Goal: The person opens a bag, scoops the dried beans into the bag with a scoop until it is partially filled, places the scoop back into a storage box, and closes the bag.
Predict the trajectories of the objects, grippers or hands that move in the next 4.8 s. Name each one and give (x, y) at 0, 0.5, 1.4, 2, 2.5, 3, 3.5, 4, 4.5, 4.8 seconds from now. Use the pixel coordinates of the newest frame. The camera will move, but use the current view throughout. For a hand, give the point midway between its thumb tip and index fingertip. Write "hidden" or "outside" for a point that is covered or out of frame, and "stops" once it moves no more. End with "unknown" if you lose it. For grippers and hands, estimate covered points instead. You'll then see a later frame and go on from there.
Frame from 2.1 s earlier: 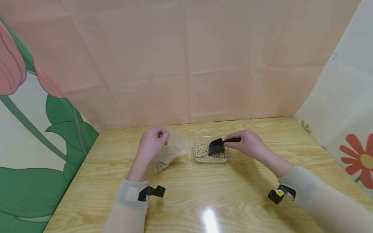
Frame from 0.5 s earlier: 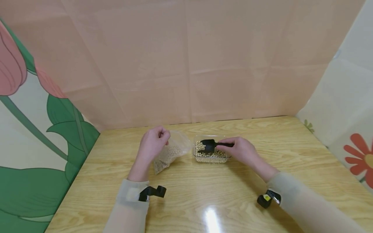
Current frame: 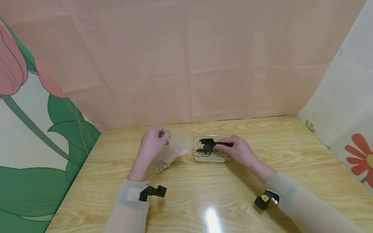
black plastic scoop: (212, 144) (212, 144) (217, 138) (208, 133) (202, 132) (197, 134) (195, 134) (195, 135) (203, 132) (211, 132)
right hand: (223, 145) (225, 145) (231, 139) (224, 134) (216, 133) (211, 134) (208, 136) (207, 136) (217, 133) (226, 132)

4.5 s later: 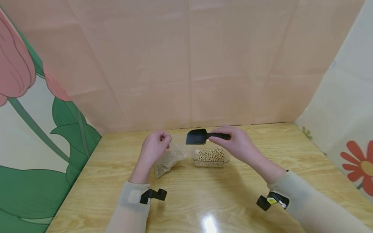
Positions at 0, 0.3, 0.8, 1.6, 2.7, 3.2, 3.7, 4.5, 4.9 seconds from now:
black plastic scoop: (203, 136) (212, 136) (220, 140) (221, 148) (220, 153) (221, 152) (241, 152) stops
right hand: (217, 137) (225, 137) (232, 142) (232, 149) (231, 152) (234, 150) (227, 141) (193, 145) (189, 145)

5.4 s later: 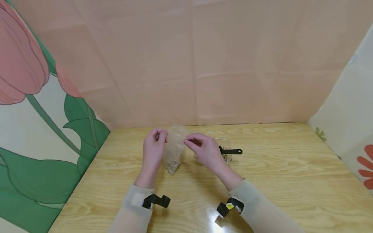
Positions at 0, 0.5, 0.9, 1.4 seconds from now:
clear zip bag with beans: (174, 150) (179, 150) (185, 150) hidden
right hand: (191, 142) (195, 139) (200, 135) unknown

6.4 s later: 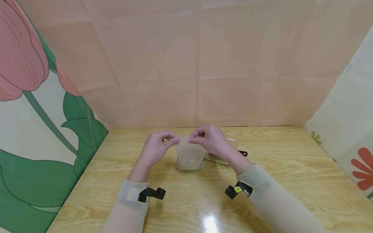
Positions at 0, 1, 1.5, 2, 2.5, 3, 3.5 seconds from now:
clear zip bag with beans: (190, 154) (191, 154) (191, 154) (187, 155) (184, 157) (179, 163) hidden
left hand: (185, 139) (185, 140) (185, 141) (179, 143) (176, 145) (171, 144) unknown
right hand: (196, 141) (204, 139) (211, 140) (213, 140) (208, 146) (203, 145) unknown

